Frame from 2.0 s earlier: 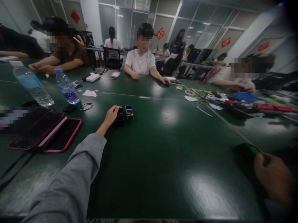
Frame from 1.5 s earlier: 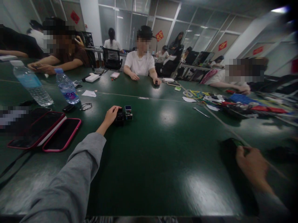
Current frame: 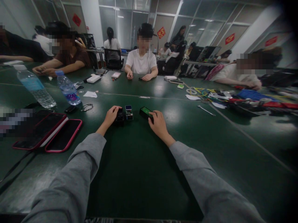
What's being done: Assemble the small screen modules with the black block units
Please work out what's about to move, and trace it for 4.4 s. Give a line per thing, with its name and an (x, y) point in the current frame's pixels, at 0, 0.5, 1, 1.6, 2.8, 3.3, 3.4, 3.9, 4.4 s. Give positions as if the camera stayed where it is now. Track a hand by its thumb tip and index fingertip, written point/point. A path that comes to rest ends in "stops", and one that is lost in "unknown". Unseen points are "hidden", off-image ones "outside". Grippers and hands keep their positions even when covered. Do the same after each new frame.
small screen module on circuit board: (129, 112) (129, 112) (129, 112) (129, 112) (140, 125) (247, 149) (251, 151) (281, 162) (281, 162)
right hand: (150, 119)/(149, 113) (150, 118)/(149, 113) (148, 120)/(148, 110) (133, 132)/(130, 120) (143, 136)/(139, 128) (235, 156)/(233, 148) unknown

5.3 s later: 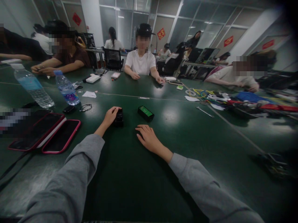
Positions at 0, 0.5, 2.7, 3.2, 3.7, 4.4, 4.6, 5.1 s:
black block unit with dark screen: (119, 116) (129, 119) hidden hidden (250, 160) (129, 117) stops
left hand: (118, 108)/(121, 109) (123, 112)/(125, 111) (124, 114)/(125, 115) (123, 114)/(125, 115) (124, 115)/(125, 115) (122, 110)/(123, 111) (124, 112)/(124, 112) (124, 111)/(124, 112)

